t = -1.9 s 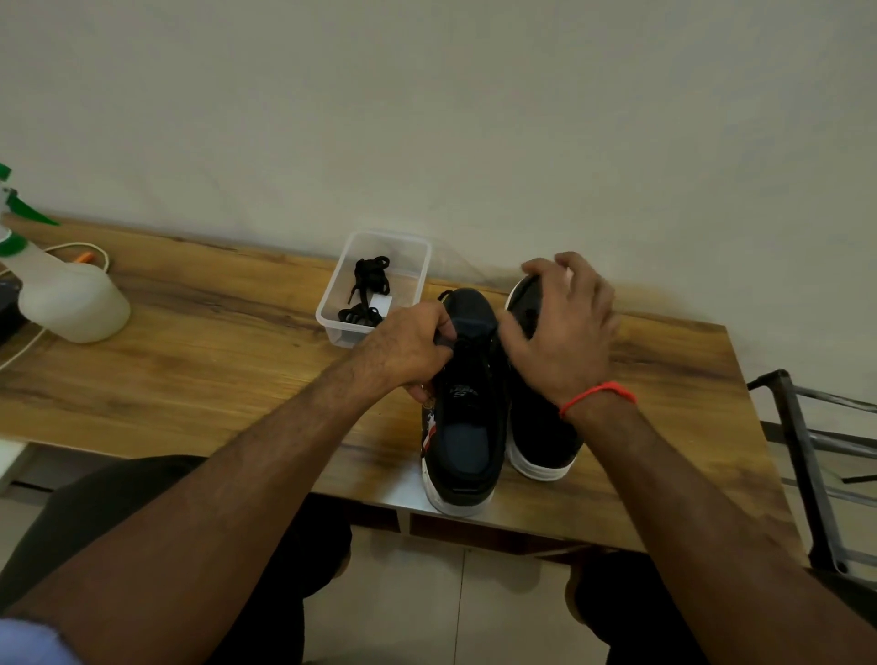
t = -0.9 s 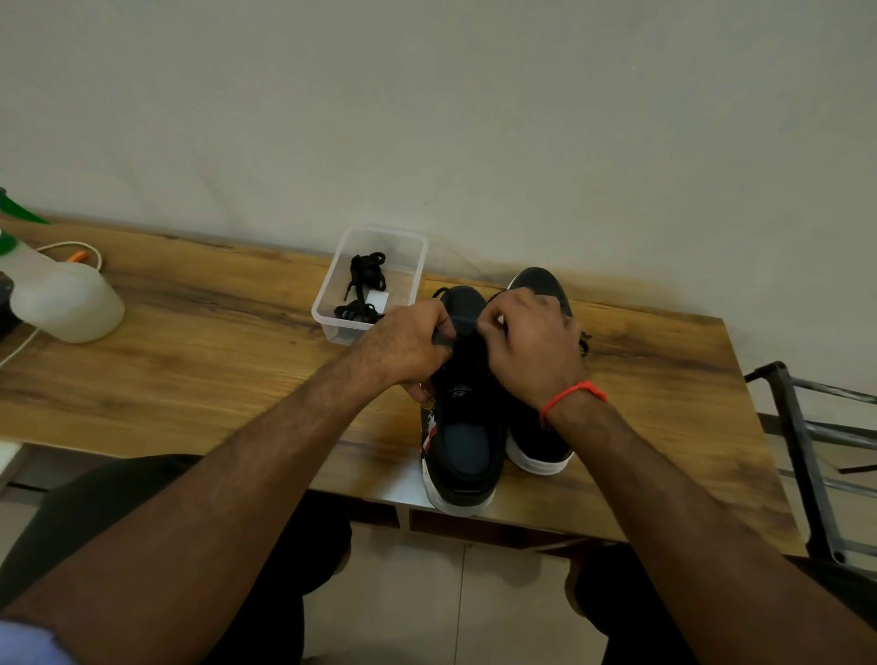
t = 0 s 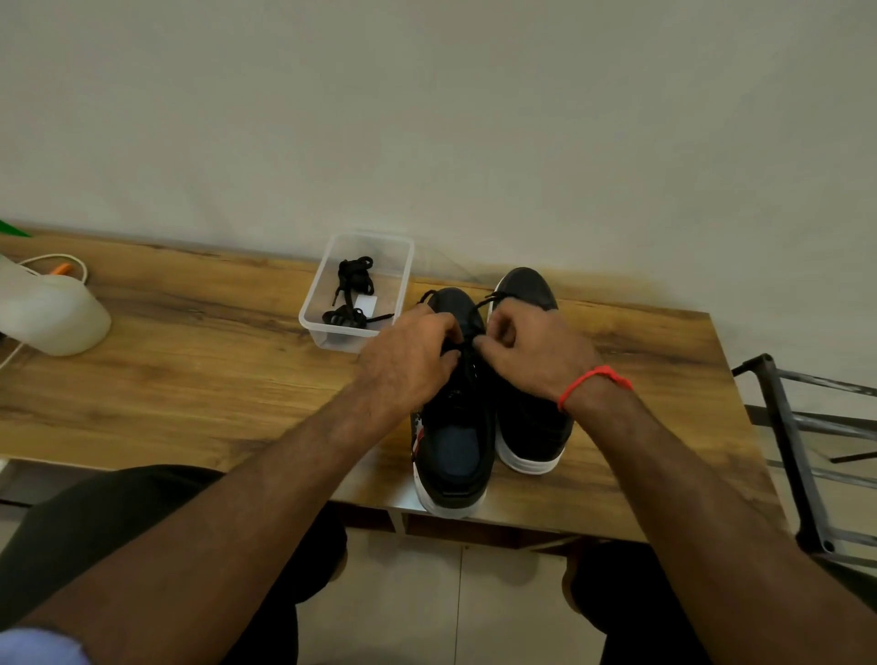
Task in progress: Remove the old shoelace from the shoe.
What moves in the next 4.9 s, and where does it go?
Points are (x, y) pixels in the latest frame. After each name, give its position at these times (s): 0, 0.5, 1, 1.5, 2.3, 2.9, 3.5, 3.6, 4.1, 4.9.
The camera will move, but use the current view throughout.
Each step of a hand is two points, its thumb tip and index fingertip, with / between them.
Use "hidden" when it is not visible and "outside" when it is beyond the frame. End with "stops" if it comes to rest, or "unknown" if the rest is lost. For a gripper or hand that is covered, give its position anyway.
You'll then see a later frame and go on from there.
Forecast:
left hand: (460, 347)/(459, 328) (467, 348)/(461, 323) (442, 314)/(431, 326) (470, 364)/(465, 341) (474, 355)/(467, 333) (464, 337)/(458, 319) (474, 357)/(472, 341) (475, 346)/(469, 337) (475, 355)/(473, 341) (469, 353)/(471, 346)
right hand: (476, 335)/(490, 340) (475, 356)/(496, 377) stops

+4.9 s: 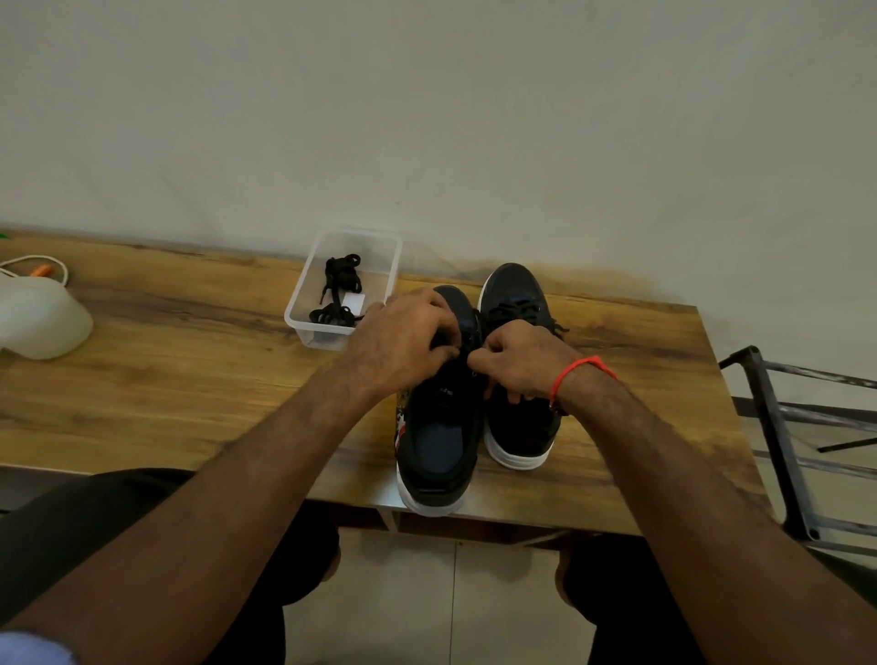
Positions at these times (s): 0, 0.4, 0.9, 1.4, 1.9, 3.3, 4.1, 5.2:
black shoelace: (460, 343) (432, 323) (458, 343) (457, 345) (440, 336) (453, 324) (447, 310) (460, 292)
left hand: (457, 349)/(458, 341) (406, 280)/(394, 278) (459, 339)/(450, 329) (459, 356)/(456, 342) (439, 319)/(410, 300) (429, 343)/(440, 321) (455, 285)/(450, 282) (451, 308)/(457, 298)
right hand: (465, 354)/(478, 376) (466, 353)/(475, 375) (465, 354)/(476, 374) (464, 354)/(477, 374) (464, 353)/(475, 373) (477, 321)/(490, 327) (434, 333)/(438, 326) (470, 287)/(464, 298)

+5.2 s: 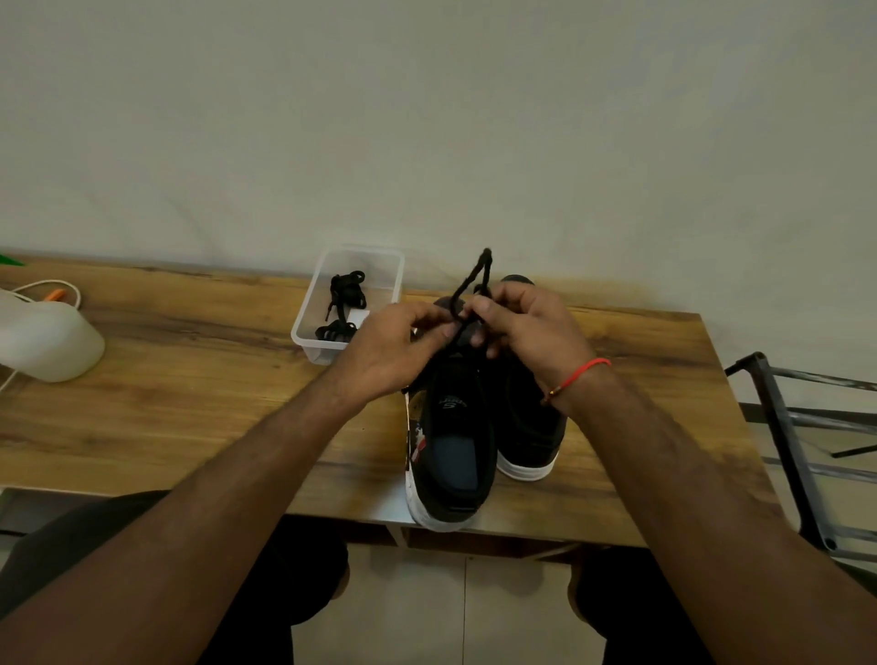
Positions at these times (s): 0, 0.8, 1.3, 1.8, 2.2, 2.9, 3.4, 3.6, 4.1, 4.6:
black shoelace: (463, 308) (455, 338) (446, 348) (442, 354) (433, 348) (439, 346) (426, 338) (442, 342) (467, 346) (495, 336)
left hand: (455, 324)/(461, 314) (457, 341)/(449, 334) (424, 380)/(422, 336) (425, 361)/(431, 358) (406, 313)/(409, 311) (426, 336)/(422, 339) (380, 297)/(387, 288) (428, 343)/(430, 321) (439, 375)/(432, 324) (444, 357)/(441, 331)
right hand: (473, 303)/(468, 314) (443, 351)/(445, 348) (461, 340)/(453, 342) (453, 354)/(450, 348) (448, 366)/(446, 355) (446, 367)/(445, 361) (448, 367)/(447, 361) (454, 360)/(452, 353) (502, 314)/(500, 308) (553, 262)/(581, 235)

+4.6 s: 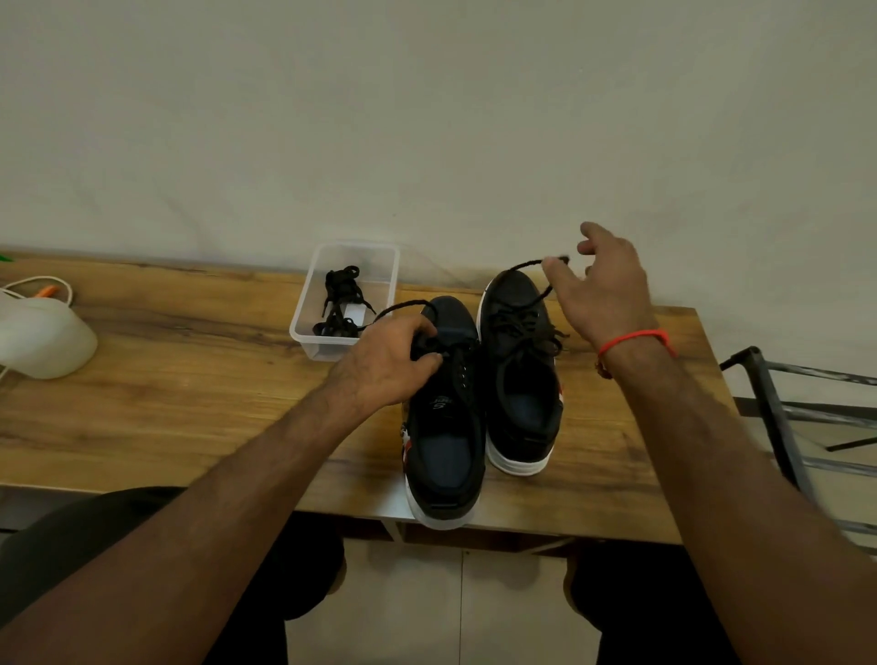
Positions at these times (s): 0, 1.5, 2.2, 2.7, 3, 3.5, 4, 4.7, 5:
black shoelace: (491, 330) (455, 353) (453, 346) (447, 328) (463, 353) (446, 331) (459, 357) (461, 348) (444, 343)
left hand: (439, 351)/(436, 326) (438, 351)/(458, 332) (436, 328)/(450, 300) (415, 278)/(408, 269) (475, 361)/(474, 335) (412, 278)/(407, 269) (475, 379)/(476, 357) (457, 345)/(468, 322) (435, 360)/(422, 331)
right hand: (548, 256)/(576, 229) (475, 356)/(498, 372) (477, 361)/(492, 371) (477, 365)/(497, 374) (475, 368)/(493, 372) (478, 369)/(495, 374) (475, 371)/(494, 375) (478, 370)/(494, 378) (471, 367)/(486, 362)

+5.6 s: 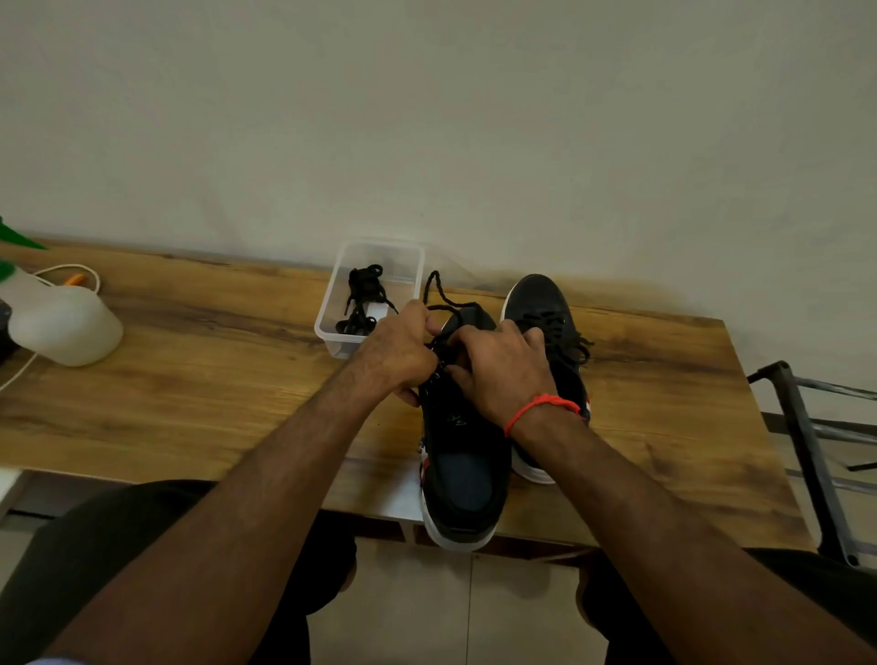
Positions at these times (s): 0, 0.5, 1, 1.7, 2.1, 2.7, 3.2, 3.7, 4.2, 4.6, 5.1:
black shoelace: (447, 348) (478, 346) (450, 349) (454, 345) (473, 347) (472, 345) (478, 348) (483, 349) (482, 348) (481, 309) (496, 310)
left hand: (433, 365)/(438, 327) (434, 360)/(438, 337) (437, 359)/(440, 336) (437, 357)/(440, 338) (438, 356)/(440, 339) (436, 354)/(442, 339) (484, 371)/(480, 352) (486, 363)/(496, 338) (487, 345)/(486, 347) (460, 270)/(477, 277) (495, 305)/(488, 298)
right hand: (447, 359)/(455, 337) (559, 309)/(573, 304) (457, 343)/(464, 339) (474, 333)/(484, 336) (524, 298)/(534, 270) (532, 273)/(540, 267) (471, 370)/(510, 379) (486, 378)/(515, 383) (488, 377)/(518, 388) (490, 377)/(520, 390) (495, 305)/(493, 330)

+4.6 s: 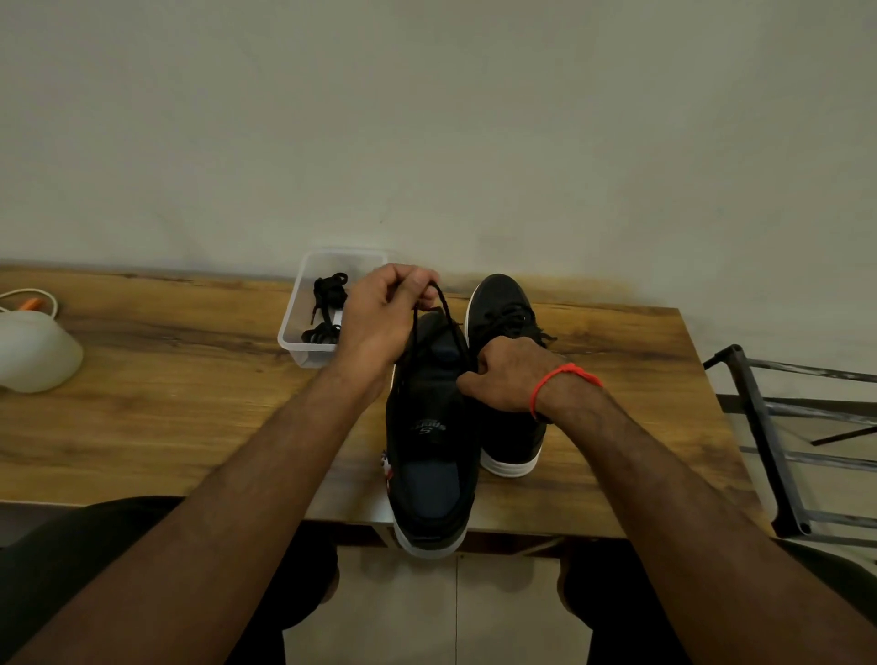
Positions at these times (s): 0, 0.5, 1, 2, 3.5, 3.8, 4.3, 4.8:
black shoelace: (441, 308) (457, 309) (442, 327) (436, 331) (432, 326) (417, 357) (416, 317) (428, 335)
left hand: (418, 271)/(435, 278) (454, 304)/(448, 298) (415, 379)/(412, 334) (426, 349)/(422, 337) (404, 365)/(400, 339) (401, 367)/(400, 341) (403, 365)/(399, 339) (404, 365)/(408, 341)
right hand: (455, 375)/(485, 386) (455, 304)/(454, 329) (499, 268)/(483, 285) (431, 346)/(442, 319) (467, 282)/(468, 260) (415, 349)/(427, 342) (427, 338)/(421, 295) (452, 348)/(446, 322)

